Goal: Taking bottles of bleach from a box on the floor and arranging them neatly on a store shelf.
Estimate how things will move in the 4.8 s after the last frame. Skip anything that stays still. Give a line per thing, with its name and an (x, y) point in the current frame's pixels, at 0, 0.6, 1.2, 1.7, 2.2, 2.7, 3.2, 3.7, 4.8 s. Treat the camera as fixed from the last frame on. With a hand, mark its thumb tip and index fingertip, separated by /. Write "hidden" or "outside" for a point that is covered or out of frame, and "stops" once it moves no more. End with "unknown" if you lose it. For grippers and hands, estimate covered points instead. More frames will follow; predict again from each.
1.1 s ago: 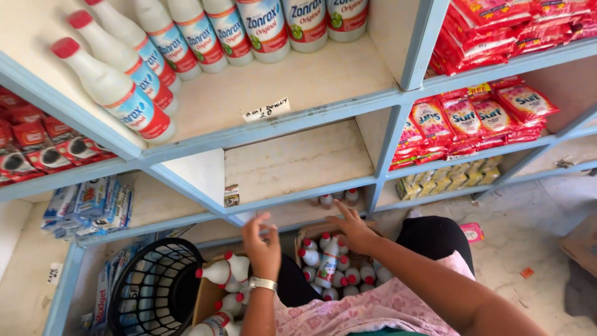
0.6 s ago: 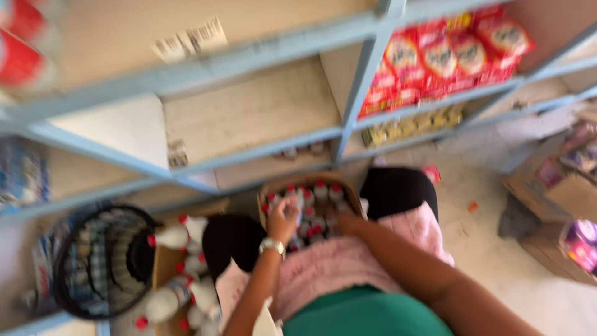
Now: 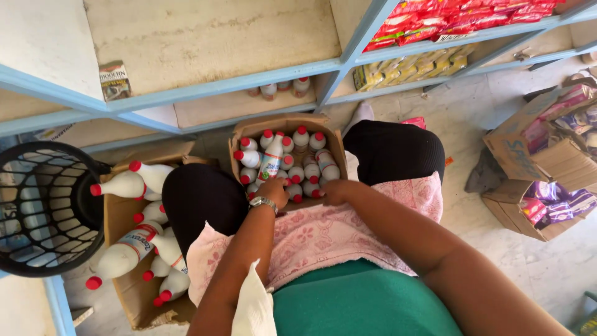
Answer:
white Zonrox bleach bottle with red cap: (327, 166) (319, 164) (314, 161) (291, 163) (292, 165) (289, 157) (294, 160) (294, 155) outside
left hand: (289, 195)/(286, 184) (305, 198)/(304, 185) (304, 196)/(302, 183) (300, 194)/(295, 173) (305, 180)/(290, 153) (302, 171)/(285, 155) (298, 173)/(288, 151) (296, 173)/(281, 144) (38, 54)/outside
right hand: (324, 207)/(322, 198) (330, 185)/(328, 182) (321, 172)/(320, 173) (300, 165)/(301, 157) (301, 159)/(299, 145) (299, 185)/(303, 155) (303, 178)/(305, 155) (303, 178)/(303, 146) (74, 72)/outside

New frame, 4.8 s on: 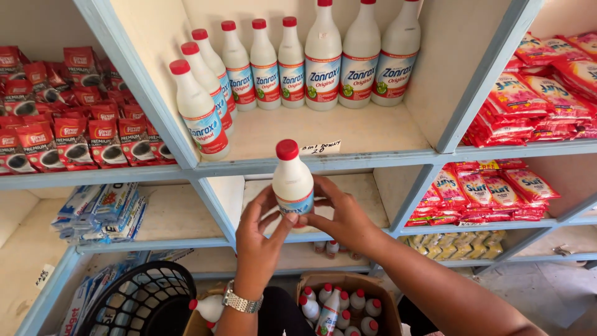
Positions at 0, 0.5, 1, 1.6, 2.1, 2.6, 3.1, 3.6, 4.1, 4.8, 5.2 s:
white Zonrox bleach bottle with red cap: (294, 187) (255, 128) (246, 108) (243, 102) (245, 100) (244, 95) (240, 86) stops
left hand: (294, 214)/(274, 185) (256, 155)/(231, 122) (245, 133)/(227, 104) (244, 142)/(225, 111) (256, 153)/(242, 130) (253, 140)/(249, 126) (245, 115)/(257, 122) (244, 113)/(255, 118) (233, 105)/(250, 114) stops
right hand: (300, 220)/(304, 176) (256, 159)/(270, 114) (251, 137)/(267, 100) (251, 133)/(263, 104) (259, 140)/(266, 113) (261, 124)/(265, 118) (256, 120)/(258, 112) (254, 123)/(259, 108) (250, 129)/(258, 106) stops

